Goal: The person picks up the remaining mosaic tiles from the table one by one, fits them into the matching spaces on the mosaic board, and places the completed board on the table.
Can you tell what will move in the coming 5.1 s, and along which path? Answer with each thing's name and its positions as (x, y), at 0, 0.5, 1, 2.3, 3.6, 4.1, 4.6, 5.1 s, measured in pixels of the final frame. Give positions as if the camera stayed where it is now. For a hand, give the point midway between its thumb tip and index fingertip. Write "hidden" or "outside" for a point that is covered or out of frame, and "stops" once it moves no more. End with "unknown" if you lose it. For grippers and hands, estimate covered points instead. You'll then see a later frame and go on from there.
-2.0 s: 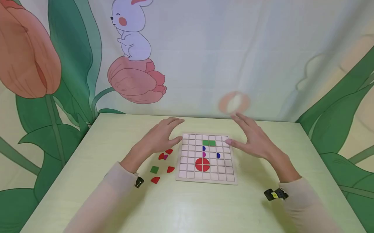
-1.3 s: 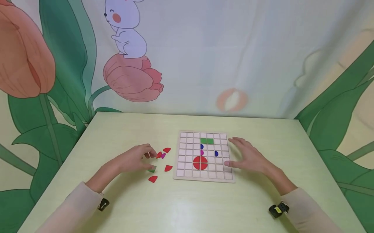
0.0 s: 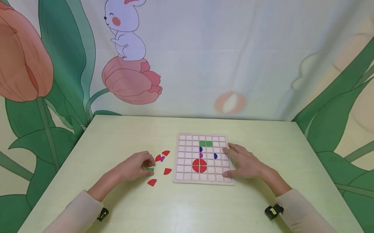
green square tile: (151, 170) (151, 171) (153, 165) (205, 136) (216, 143) stops
left hand: (157, 166) (155, 167) (156, 164) (204, 133) (214, 138) (214, 138) (203, 132) (182, 138)

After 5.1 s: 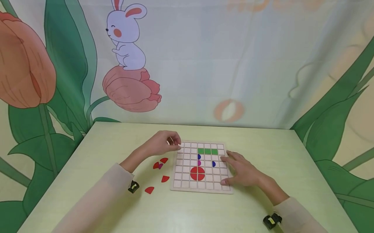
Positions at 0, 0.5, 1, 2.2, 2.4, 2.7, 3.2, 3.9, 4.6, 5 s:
magenta semicircle tile: (160, 166) (160, 166) (161, 165) (180, 155) (186, 151) (193, 146) (200, 146) (207, 149) (214, 156) (213, 157)
left hand: (181, 145) (165, 157) (163, 163) (181, 153) (186, 150) (194, 145) (200, 145) (206, 147) (212, 151) (212, 153)

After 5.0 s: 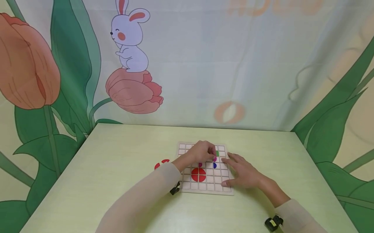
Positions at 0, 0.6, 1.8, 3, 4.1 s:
red quarter-circle tile: (165, 161) (165, 161) (166, 160) (171, 159) (210, 170)
left hand: (213, 154) (212, 154) (170, 157) (174, 155) (208, 164)

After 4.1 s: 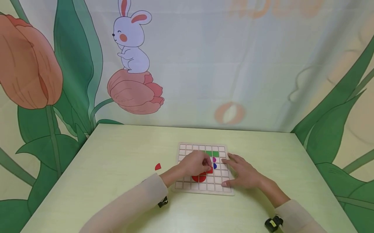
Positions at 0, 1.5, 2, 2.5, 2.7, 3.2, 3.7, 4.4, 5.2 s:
red quarter-circle tile: (158, 167) (158, 167) (158, 167) (158, 167) (158, 165) (161, 164) (175, 160) (200, 165) (218, 170)
left hand: (209, 164) (199, 159) (173, 157) (161, 161) (161, 162) (164, 162) (177, 159) (201, 160) (215, 164)

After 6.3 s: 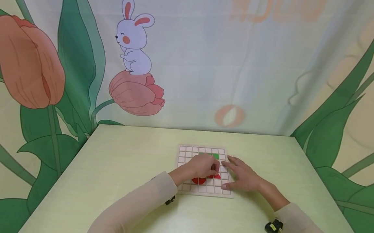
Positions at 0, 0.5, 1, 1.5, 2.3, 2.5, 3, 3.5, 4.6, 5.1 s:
red quarter-circle tile: (151, 192) (151, 192) (151, 192) (151, 192) (151, 192) (152, 192) (154, 186) (154, 185) (194, 173) (209, 179)
left hand: (215, 169) (214, 169) (198, 161) (180, 165) (159, 184) (158, 185) (158, 183) (158, 182) (195, 168) (205, 171)

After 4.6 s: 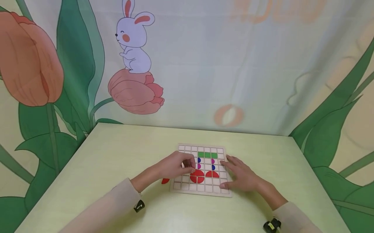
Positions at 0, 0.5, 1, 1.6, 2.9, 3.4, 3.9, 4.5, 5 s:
red quarter-circle tile: (193, 172) (207, 178) stops
red quarter-circle tile: (165, 181) (165, 181) (165, 181) (165, 181) (165, 181) (165, 181) (166, 181) (175, 180) (189, 176)
left hand: (194, 167) (204, 170) (206, 172) (206, 175) (172, 171) (167, 175) (167, 175) (178, 174) (191, 170)

